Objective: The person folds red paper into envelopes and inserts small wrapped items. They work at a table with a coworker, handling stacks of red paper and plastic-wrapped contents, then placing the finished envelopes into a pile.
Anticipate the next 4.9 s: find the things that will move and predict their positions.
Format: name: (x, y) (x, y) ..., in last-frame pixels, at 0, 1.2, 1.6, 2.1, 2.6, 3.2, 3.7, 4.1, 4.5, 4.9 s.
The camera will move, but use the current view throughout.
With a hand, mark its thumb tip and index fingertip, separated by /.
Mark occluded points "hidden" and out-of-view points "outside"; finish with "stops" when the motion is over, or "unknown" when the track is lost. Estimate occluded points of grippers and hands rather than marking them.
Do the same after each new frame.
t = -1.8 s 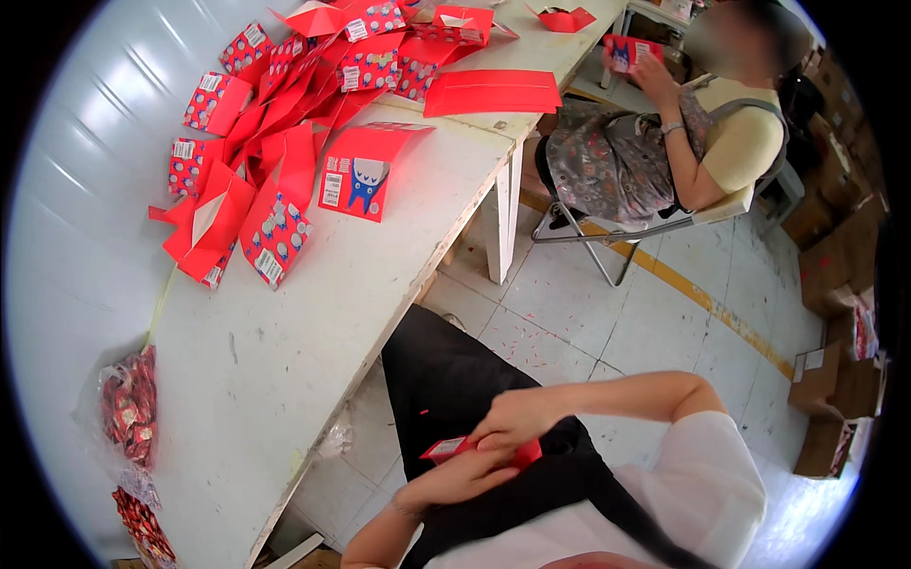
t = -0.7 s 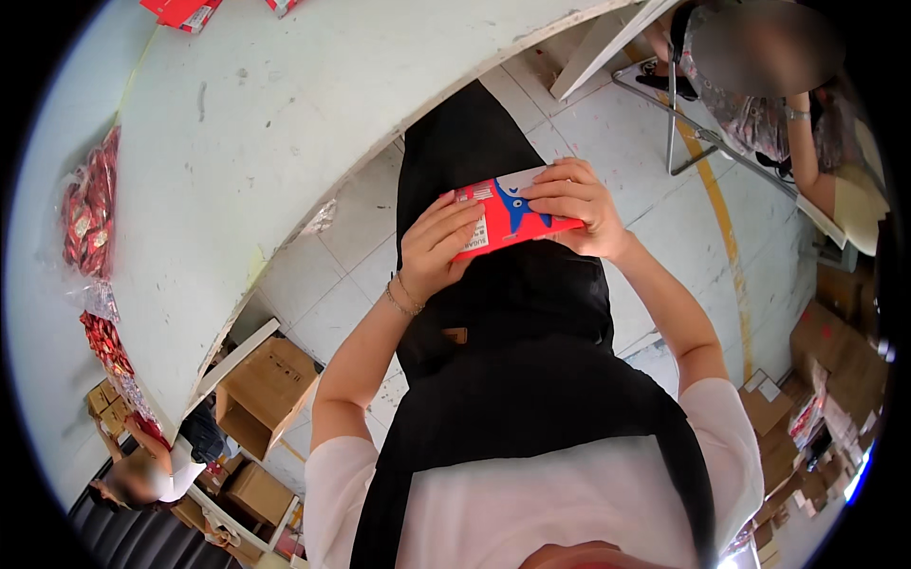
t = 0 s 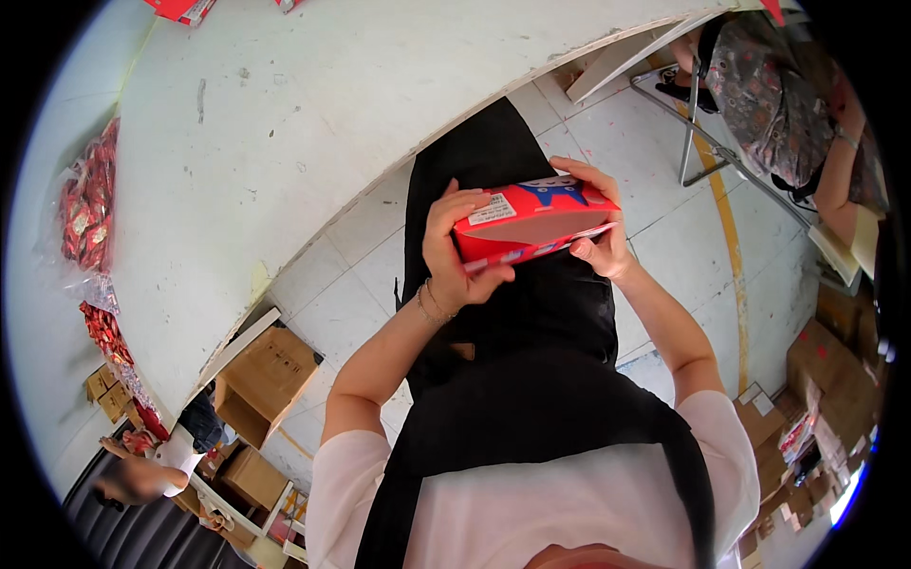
red cartoon-printed paper envelope: (535, 222) (509, 207) (548, 257) (547, 294) hidden hidden hidden hidden hidden hidden
red cartoon-printed paper envelope: hidden hidden hidden hidden hidden hidden outside (457, 11) (464, 54) (534, 200)
left hand: (517, 272)/(473, 203) (454, 169)/(450, 147) (537, 275)/(513, 264) (551, 338)/(524, 320) unknown
right hand: (567, 250)/(566, 178) (539, 210)/(546, 198) (582, 273)/(594, 266) (590, 334)/(599, 325) unknown

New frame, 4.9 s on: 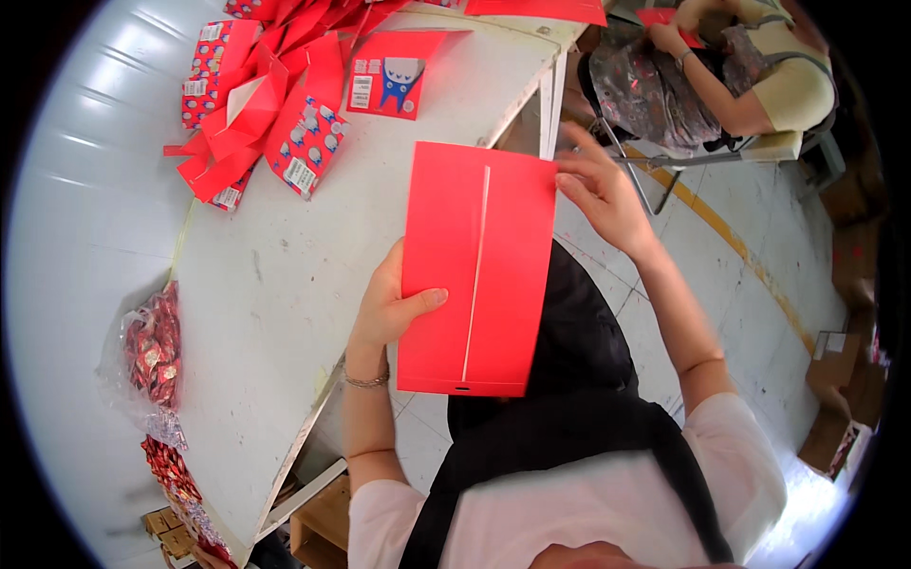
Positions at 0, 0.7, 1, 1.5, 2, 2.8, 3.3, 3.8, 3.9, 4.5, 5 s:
red cartoon-printed paper envelope: (477, 270) (475, 320) (479, 320) (416, 224) (486, 268) (460, 349) (467, 333) (474, 363) (476, 360) (494, 380) (478, 369)
left hand: (440, 283)/(432, 233) (435, 338)/(446, 281) (443, 342)/(457, 288) (421, 274)/(400, 241) (471, 304)/(429, 269) (482, 392)/(470, 371) (467, 357)/(462, 358) (490, 404)/(488, 399) (492, 407)/(489, 404) (456, 363)/(447, 352) (449, 339)/(424, 358)
right hand: (560, 173)/(557, 151) (550, 238)/(540, 237) (541, 243)/(536, 243) (498, 241)/(505, 175) (511, 264)/(492, 186) (454, 318)/(413, 304) (444, 311)/(409, 282) (489, 333)/(468, 290) (495, 333)/(471, 287) (510, 347)/(490, 311) (467, 409)/(460, 391)

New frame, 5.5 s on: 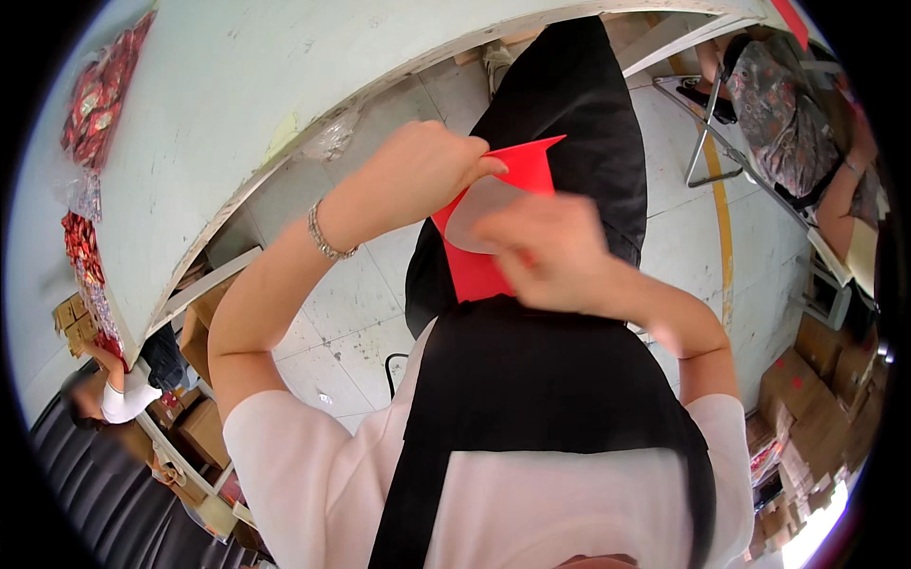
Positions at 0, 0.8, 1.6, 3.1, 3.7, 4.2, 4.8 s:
red cartoon-printed paper envelope: (495, 220) (493, 204) (506, 225) (542, 151) (563, 206) (604, 174) (577, 196)
left hand: (498, 172)/(458, 171) (555, 246)/(555, 221) (494, 201)/(496, 152) (536, 162)/(518, 111) (568, 174)/(563, 162) (594, 186)/(597, 163) (480, 181)/(479, 123)
right hand: (507, 256)/(488, 213) (526, 130)/(548, 141) (557, 228)/(548, 173) (583, 155)/(593, 128) (629, 203)/(628, 181) (639, 210)/(649, 200) (651, 223)/(663, 206)

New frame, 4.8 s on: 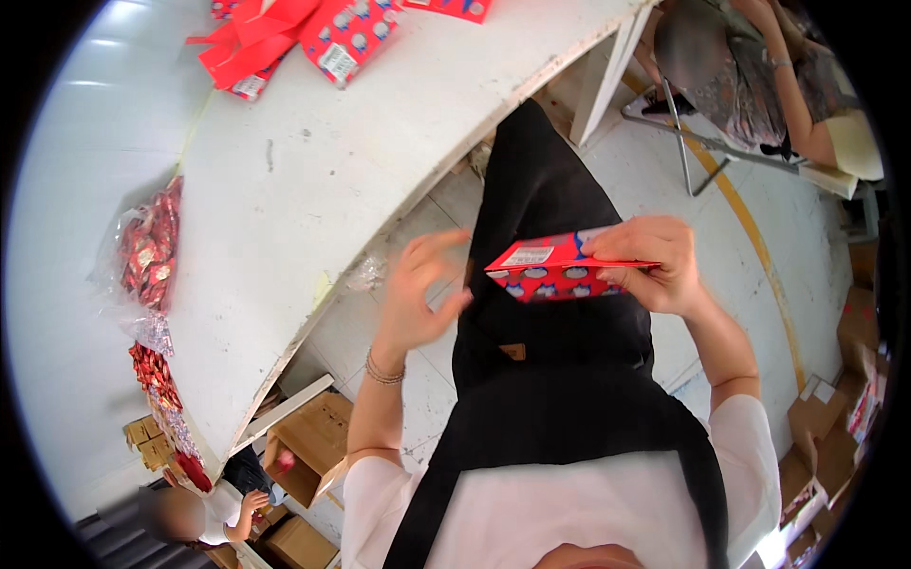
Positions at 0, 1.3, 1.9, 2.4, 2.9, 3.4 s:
red cartoon-printed paper envelope: (270, 16) (270, 16) outside stops
red cartoon-printed paper envelope: (567, 266) (534, 174) outside stops
left hand: (469, 291)/(454, 247) (490, 132)/(466, 140) unknown
right hand: (598, 274)/(600, 256) (518, 142)/(516, 108) outside outside outside outside

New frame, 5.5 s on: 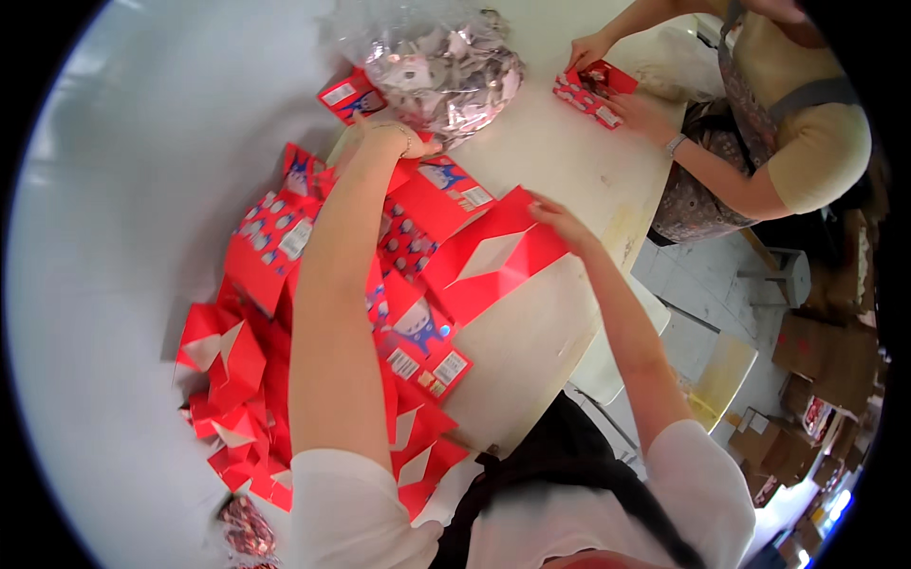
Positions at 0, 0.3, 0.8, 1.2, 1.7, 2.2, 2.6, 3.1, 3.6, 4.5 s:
pile of folded red paper envelopes: (363, 313) (350, 309) (327, 355) (325, 339) (325, 339) (325, 339) (346, 362) (341, 371) (341, 369) (336, 394)
red cartoon-printed paper envelope: (352, 97) (352, 97) (352, 97) (383, 74) (269, 185) hidden hidden hidden hidden hidden
red cartoon-printed paper envelope: (303, 174) (303, 174) (303, 174) (333, 144) (165, 259) hidden hidden hidden hidden hidden
clear bag of pink packets: (444, 74) (444, 74) (444, 74) (444, 74) (444, 74) (444, 74) (444, 74) (469, 72) (428, 160) (356, 227)
left hand: (441, 147)/(410, 122) (434, 223)/(415, 182) (402, 311)/(391, 275) (336, 191)/(318, 172) (171, 334)/(161, 312) (381, 244)/(362, 207) (430, 260)/(407, 233) (393, 273)/(373, 251) (347, 242)/(337, 244) (487, 315)/(468, 286)
right hand: (529, 208)/(525, 193) (462, 286)/(465, 236) (433, 313)/(421, 297) (395, 103)/(388, 92) (296, 279)/(282, 266) (463, 184)/(467, 164) (483, 189)/(484, 167) (463, 85)/(466, 75) (413, 215)/(412, 206) (500, 322)/(489, 316)

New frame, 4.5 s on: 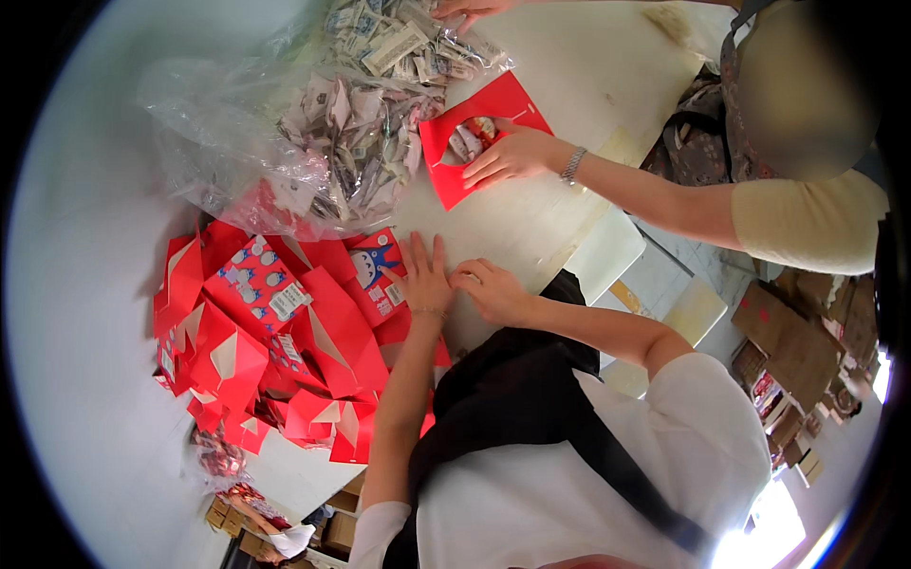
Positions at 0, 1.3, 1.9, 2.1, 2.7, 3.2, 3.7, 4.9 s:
red paper envelope filled with wrapped items: (481, 138) (447, 181) (504, 136) (506, 140) (507, 139) (581, 102) (603, 86) (603, 86)
clear bag of pink packets: (335, 142) (335, 142) (335, 142) (335, 142) (335, 142) (335, 142) (290, 160) (449, 179)
clear bag of beige packets: (406, 40) (406, 40) (406, 40) (406, 40) (406, 40) (406, 40) (382, 45) (440, 32)
left hand: (455, 269)/(435, 237) (481, 348)/(479, 325) (385, 260)/(348, 263) (445, 247)/(416, 238) (514, 181)/(505, 152) (340, 228)/(317, 257) (300, 209)/(309, 213) (428, 277)/(425, 277)
right hand: (472, 291)/(461, 285) (435, 234)/(406, 219) (535, 174)/(516, 170) (537, 138)/(526, 133) (527, 151)/(508, 132) (583, 114)/(573, 89) (376, 97)/(353, 72) (548, 201)/(542, 180)

